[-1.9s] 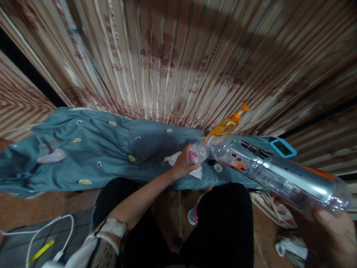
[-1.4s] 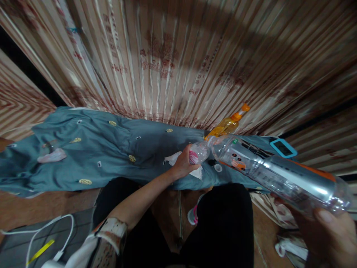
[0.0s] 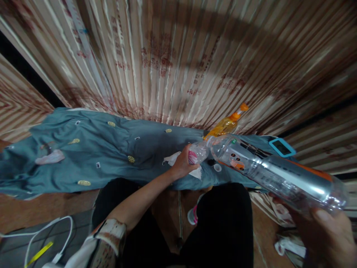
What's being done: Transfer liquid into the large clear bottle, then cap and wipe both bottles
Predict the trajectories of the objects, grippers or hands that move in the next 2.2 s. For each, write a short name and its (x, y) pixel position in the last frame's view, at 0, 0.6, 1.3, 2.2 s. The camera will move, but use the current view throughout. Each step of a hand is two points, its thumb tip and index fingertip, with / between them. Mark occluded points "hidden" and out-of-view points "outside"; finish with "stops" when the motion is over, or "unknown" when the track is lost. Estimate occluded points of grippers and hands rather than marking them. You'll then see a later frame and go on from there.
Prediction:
right hand: (310, 200)/(299, 178) (313, 199)/(301, 175) (308, 198)/(304, 173) (308, 196)/(299, 174)

